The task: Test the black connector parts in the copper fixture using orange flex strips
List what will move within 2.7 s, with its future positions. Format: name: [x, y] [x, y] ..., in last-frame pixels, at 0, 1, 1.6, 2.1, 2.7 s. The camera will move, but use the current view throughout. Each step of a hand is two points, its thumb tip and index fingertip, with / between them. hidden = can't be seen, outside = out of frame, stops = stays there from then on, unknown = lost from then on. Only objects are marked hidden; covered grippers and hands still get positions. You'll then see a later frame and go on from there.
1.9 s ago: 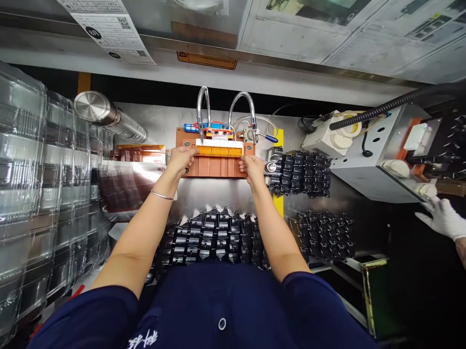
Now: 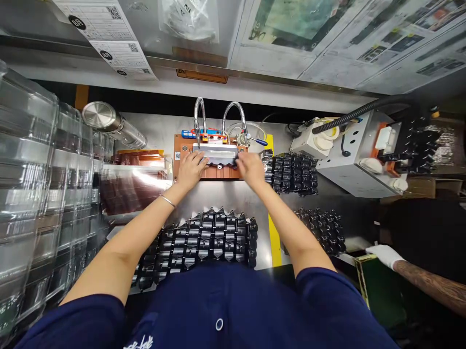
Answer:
black connector part: [218, 155] [215, 185] [167, 282] hidden hidden
clear plastic compartment tray: [22, 174] [22, 174] [22, 174] [22, 174] outside
left hand: [206, 168]/[209, 164] [201, 193]/[190, 180] [128, 321]/[132, 321] unknown
right hand: [236, 163]/[236, 156] [234, 193]/[235, 176] [195, 332]/[178, 299] [165, 312]/[167, 287] outside

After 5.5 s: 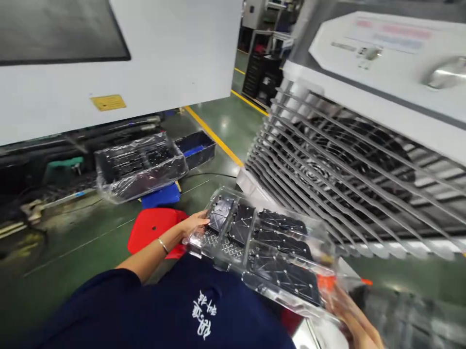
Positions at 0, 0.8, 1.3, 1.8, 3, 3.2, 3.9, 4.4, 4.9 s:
clear plastic compartment tray: [266, 247] [136, 145] [135, 149] [141, 150] hidden hidden hidden hidden hidden
left hand: [212, 222]/[213, 211] [107, 156]/[110, 160] unknown
right hand: [335, 303]/[332, 283] [173, 145]/[175, 145] [166, 148]/[168, 147] [171, 156]/[176, 149] [231, 261]/[233, 256] [252, 305]/[254, 296] outside outside outside

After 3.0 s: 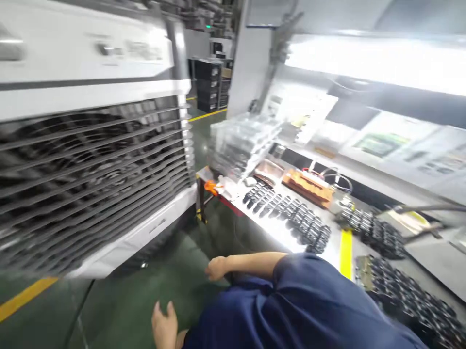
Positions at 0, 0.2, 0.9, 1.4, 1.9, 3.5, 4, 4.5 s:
glossy orange film sheet: [269, 173] [269, 173] [269, 173] [269, 173] [278, 163] [275, 171] stops
left hand: [181, 284]/[173, 279] [221, 240]/[214, 236] [275, 176]/[279, 171] [272, 176]/[276, 176] [283, 153]/[280, 155] [380, 270]/[360, 262] [281, 181]/[279, 179] [268, 175]/[269, 173]
right hand: [217, 276]/[212, 273] [241, 249]/[235, 245] [294, 164]/[293, 164] [285, 165]/[287, 164] [296, 159]/[293, 161] unknown

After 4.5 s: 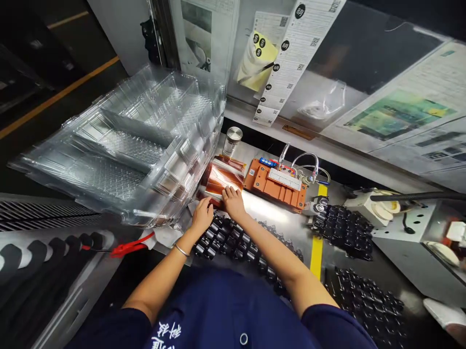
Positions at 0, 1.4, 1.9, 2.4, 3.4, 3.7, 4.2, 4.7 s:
empty clear plastic tray: [120, 136] [113, 145] [20, 45] hidden [126, 139] [132, 136] stops
left hand: [211, 205]/[214, 197] [162, 214]/[131, 204] [107, 254]/[93, 238] [94, 262]/[89, 249] [99, 214]/[120, 198] [195, 252]/[182, 244] [208, 204]/[211, 205] [217, 197]/[215, 195]
right hand: [223, 198]/[222, 190] [1, 160]/[55, 156] unknown

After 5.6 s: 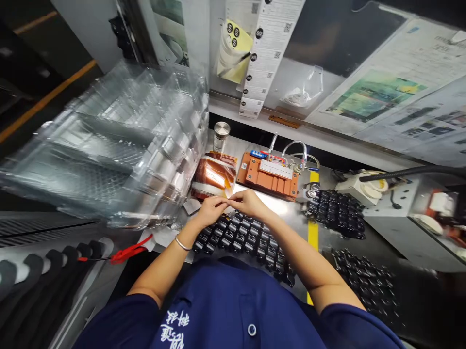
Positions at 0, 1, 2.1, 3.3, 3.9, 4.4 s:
orange flex strip: [228, 192] [312, 215] [315, 190] [283, 170] stops
black connector part: hidden hidden [292, 263] [292, 263] [292, 263] [281, 198]
left hand: [230, 204]/[233, 206] [207, 197]/[197, 192] unknown
right hand: [230, 202]/[229, 207] [317, 226]/[311, 224] [326, 197]/[323, 198] [293, 180]/[297, 182] [297, 241]/[302, 237] [297, 210]/[296, 200]

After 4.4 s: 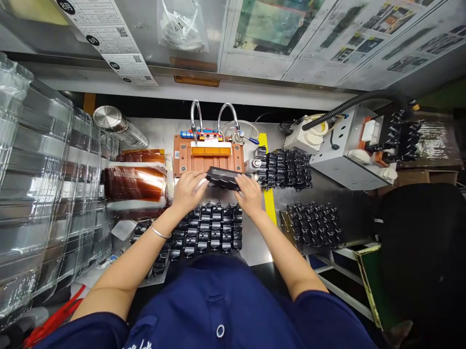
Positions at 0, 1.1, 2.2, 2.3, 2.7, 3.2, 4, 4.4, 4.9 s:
black connector part: [224, 179] [212, 153] outside outside outside outside hidden hidden hidden
orange flex strip: hidden hidden hidden hidden hidden [128, 219] [225, 193] [235, 197] [234, 188]
left hand: [205, 180]/[205, 175] [201, 164]/[188, 155] unknown

